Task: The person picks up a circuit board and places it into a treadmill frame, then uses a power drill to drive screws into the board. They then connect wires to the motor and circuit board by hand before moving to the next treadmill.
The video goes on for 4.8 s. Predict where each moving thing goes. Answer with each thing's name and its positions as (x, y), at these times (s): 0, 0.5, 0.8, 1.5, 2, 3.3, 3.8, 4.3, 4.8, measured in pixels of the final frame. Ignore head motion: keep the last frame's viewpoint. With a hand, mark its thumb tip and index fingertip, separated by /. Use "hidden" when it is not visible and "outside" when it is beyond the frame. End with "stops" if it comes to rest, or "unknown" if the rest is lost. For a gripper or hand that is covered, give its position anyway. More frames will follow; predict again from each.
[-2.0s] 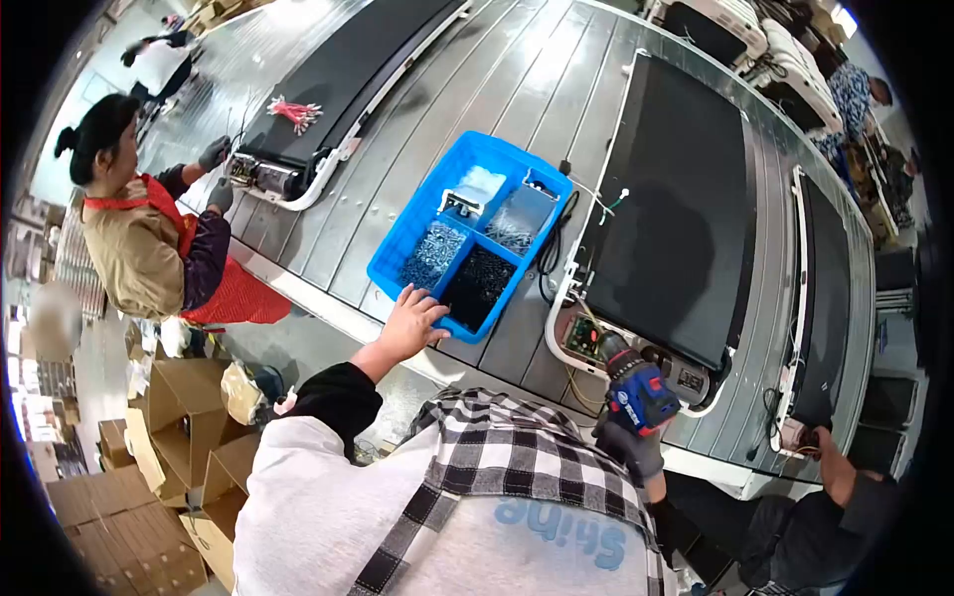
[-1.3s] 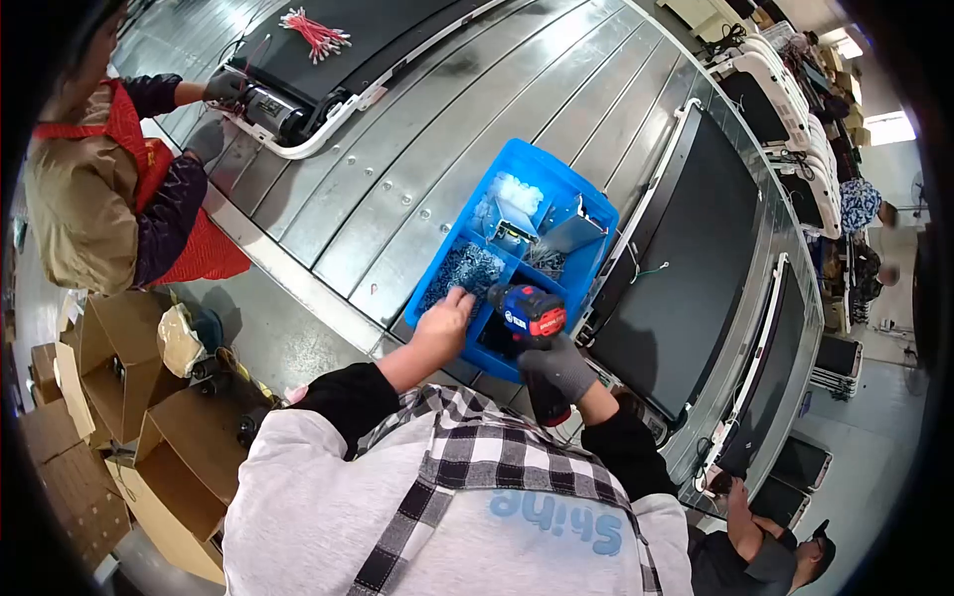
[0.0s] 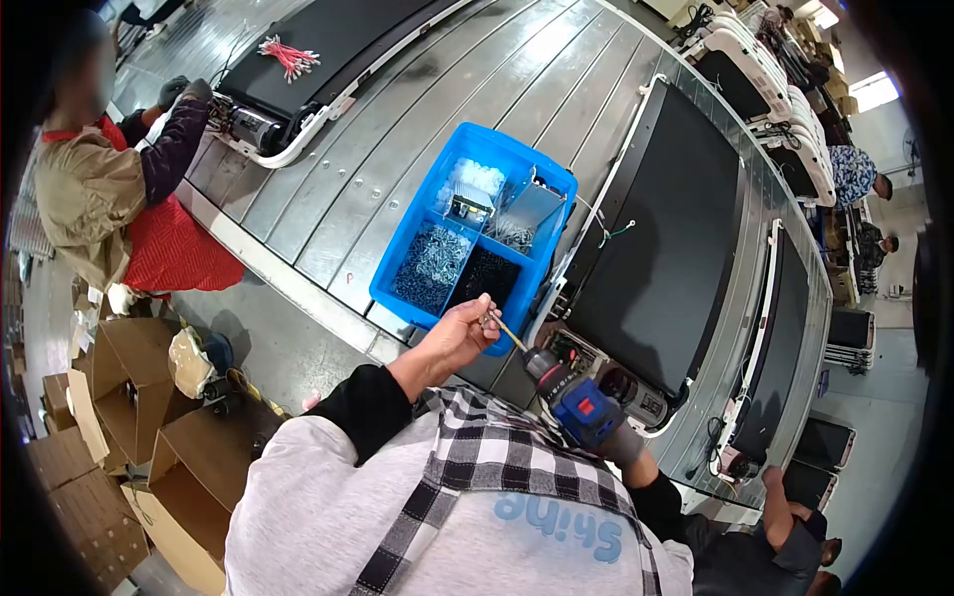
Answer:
blue and red cordless drill: (581, 407) (657, 330) (645, 292) (649, 299) stops
red, yellow and black motor wires: (576, 417) (576, 417) (576, 417) (592, 415) (598, 449) (604, 433) (607, 434) (613, 412) (609, 406)
left hand: (484, 292)/(493, 307) (454, 255)/(459, 247) (450, 253)/(456, 245) (544, 319)/(546, 314) (601, 420)/(600, 421) (603, 434)/(602, 434) (602, 432)/(600, 432) (598, 401)/(596, 397) (593, 400)/(595, 400)
right hand: (568, 422)/(571, 389) (641, 360)/(658, 337) (648, 312)/(664, 291) (619, 408)/(609, 407) (613, 423)/(605, 424) (588, 447)/(582, 450) (615, 408)/(618, 403) (623, 416)/(628, 413) (612, 410)/(614, 407)

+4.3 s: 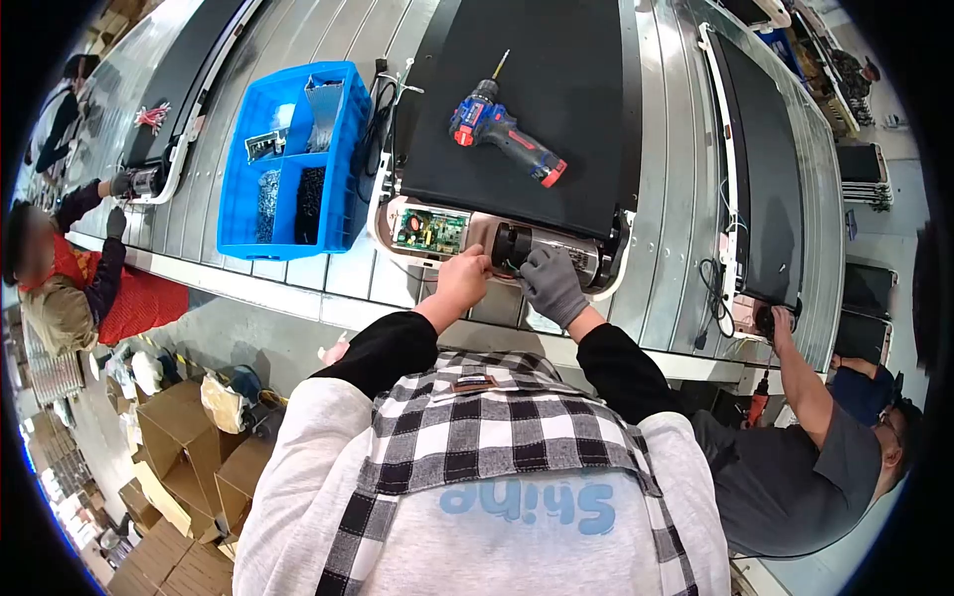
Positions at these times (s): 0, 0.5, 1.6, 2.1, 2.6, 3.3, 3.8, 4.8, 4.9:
blue and red cordless drill: (495, 127) (495, 127) (570, 272) (549, 332) (524, 316) (513, 327) (511, 326) (615, 349) (615, 358)
red, yellow and black motor wires: (499, 279) (491, 276) (502, 278) (505, 283) (505, 280) (503, 281) (502, 283) (425, 288) (420, 292)
left hand: (488, 273)/(486, 270) (481, 274)/(483, 274) (478, 275)/(481, 274) (479, 276)/(480, 275) (474, 275)/(477, 273) (474, 276)/(480, 272) (472, 276)/(476, 272) (371, 325)/(371, 322) (368, 328)/(366, 321)
right hand: (524, 281)/(528, 275) (501, 278)/(505, 273) (552, 326)/(550, 282) (545, 383)/(553, 364) (523, 360)/(535, 335) (537, 357)/(545, 322) (532, 352)/(538, 313) (613, 390)/(605, 367) (603, 397)/(591, 376)

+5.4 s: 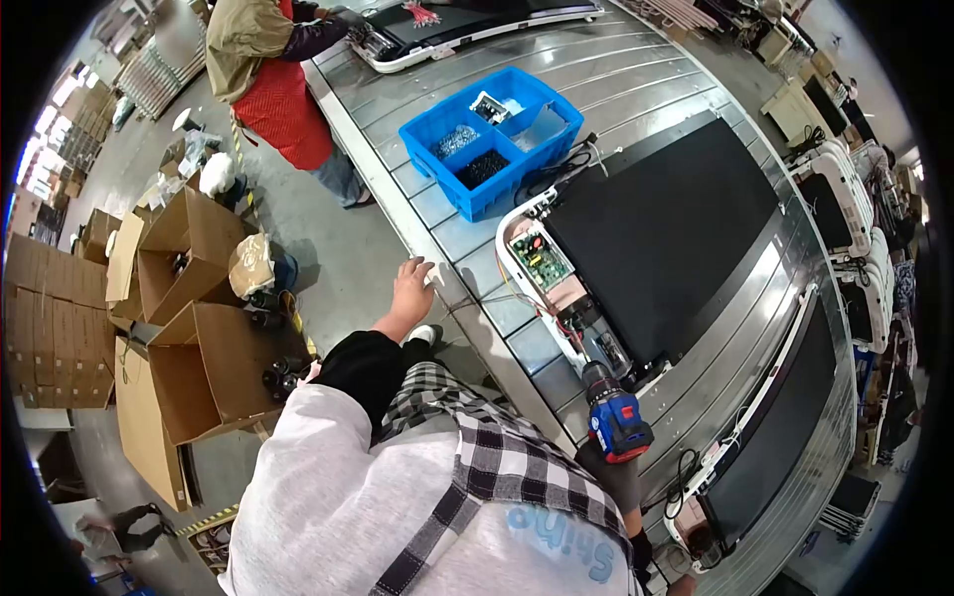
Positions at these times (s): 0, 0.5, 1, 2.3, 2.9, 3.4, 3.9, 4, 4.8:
blue and red cordless drill: (617, 422) (497, 176) (515, 167) (563, 196) (573, 339) (569, 370) (572, 375) (582, 373) (575, 331)
left hand: (429, 286)/(432, 264) (446, 166)/(447, 165) (453, 140)/(461, 138) (486, 144)/(495, 157) (516, 208)/(523, 221) (540, 238)/(537, 250) (533, 233)/(528, 242) (543, 244)/(537, 234) (542, 261)/(550, 244)
right hand: (584, 451)/(588, 451) (475, 196)/(477, 197) (493, 183)/(496, 187) (537, 218)/(541, 210) (521, 361)/(540, 327) (528, 384)/(537, 351) (531, 385)/(548, 368) (538, 388)/(554, 372) (557, 346)/(563, 354)

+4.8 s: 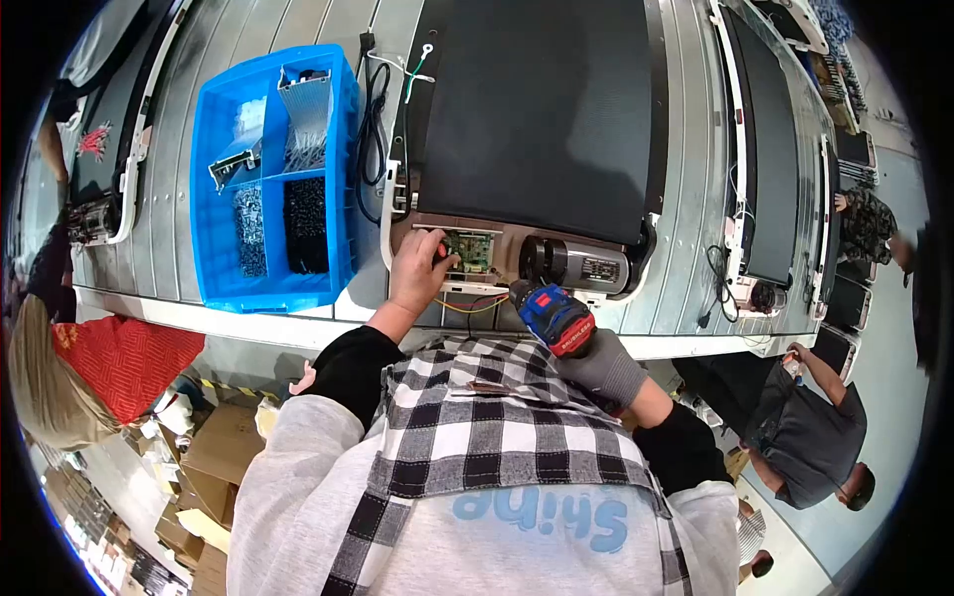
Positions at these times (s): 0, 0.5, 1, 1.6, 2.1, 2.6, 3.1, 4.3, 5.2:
blue and red cordless drill: (556, 320) (543, 317) (552, 329) (638, 387) (613, 406) (539, 437) (536, 363) (466, 259) (614, 394)
green circuit board: (467, 252) (462, 252) (459, 255) (445, 256) (445, 256) (445, 256) (455, 253) (446, 246) (446, 246)
left hand: (452, 258)/(444, 239) (453, 257)/(444, 240) (448, 257)/(437, 240) (447, 338)/(458, 329) (433, 363)/(445, 358) (375, 327)/(387, 334) (443, 254)/(432, 242) (421, 288)/(426, 276) (447, 291)/(465, 309)
right hand: (556, 367)/(563, 351) (548, 356)/(557, 340) (556, 373)/(565, 341) (620, 417)/(614, 403) (594, 438)/(586, 427) (522, 453)/(502, 440) (525, 401)/(502, 373) (475, 307)/(492, 288) (593, 424)/(582, 409)

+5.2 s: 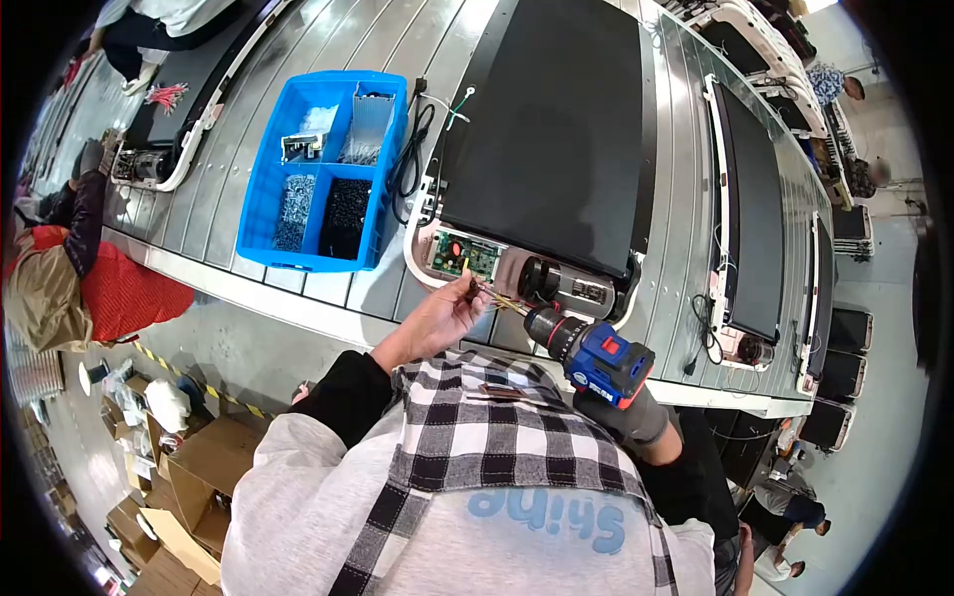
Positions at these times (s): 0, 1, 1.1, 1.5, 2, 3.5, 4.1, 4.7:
blue and red cordless drill: (604, 362) (573, 288) (568, 283) (548, 269) (594, 302) (497, 369) (471, 280) (514, 317)
left hand: (464, 267)/(477, 283) (451, 280)/(462, 280) (445, 278)/(456, 277) (452, 265)/(460, 263) (469, 314)/(484, 313) (405, 277)/(419, 288) (347, 224)/(349, 217) (273, 251)/(253, 255)
right hand: (585, 397)/(575, 373) (572, 329)/(571, 317) (568, 320)/(565, 311) (557, 299)/(557, 292) (598, 343)/(582, 313) (477, 391)/(467, 368) (468, 318)/(477, 309) (508, 360)/(507, 336)

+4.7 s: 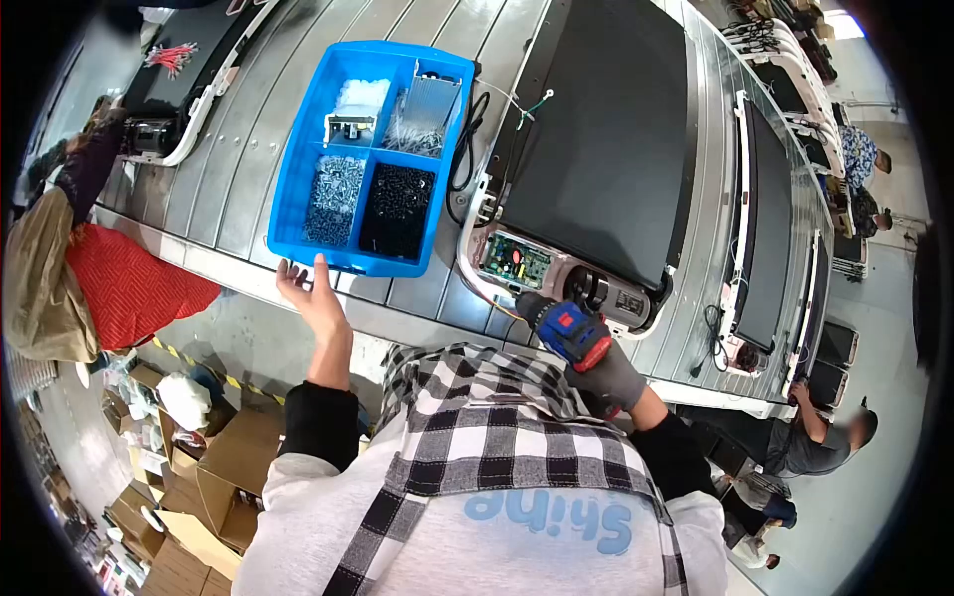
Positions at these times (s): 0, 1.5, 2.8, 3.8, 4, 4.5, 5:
blue and red cordless drill: (572, 334) (678, 435) (740, 414) (748, 395) (758, 384) (748, 411) (764, 406)
blue compartment parts bin: (373, 156) (534, 410) (715, 308) (698, 290) stops
green circuit board: (350, 130) (350, 130) (350, 130) (733, 255) (739, 308) (730, 340) (739, 344)
left hand: (319, 256)/(290, 256) (515, 487)/(503, 479) (687, 358)/(691, 347) (738, 237)/(739, 239) (747, 290)/(746, 293) (734, 336)/(734, 328) (741, 342)/(744, 333)
right hand: (566, 375)/(564, 350) (660, 452)/(666, 434) (728, 423)/(729, 416) (733, 405)/(734, 402) (749, 394)/(749, 391) (743, 426)/(742, 419) (758, 422)/(759, 410)

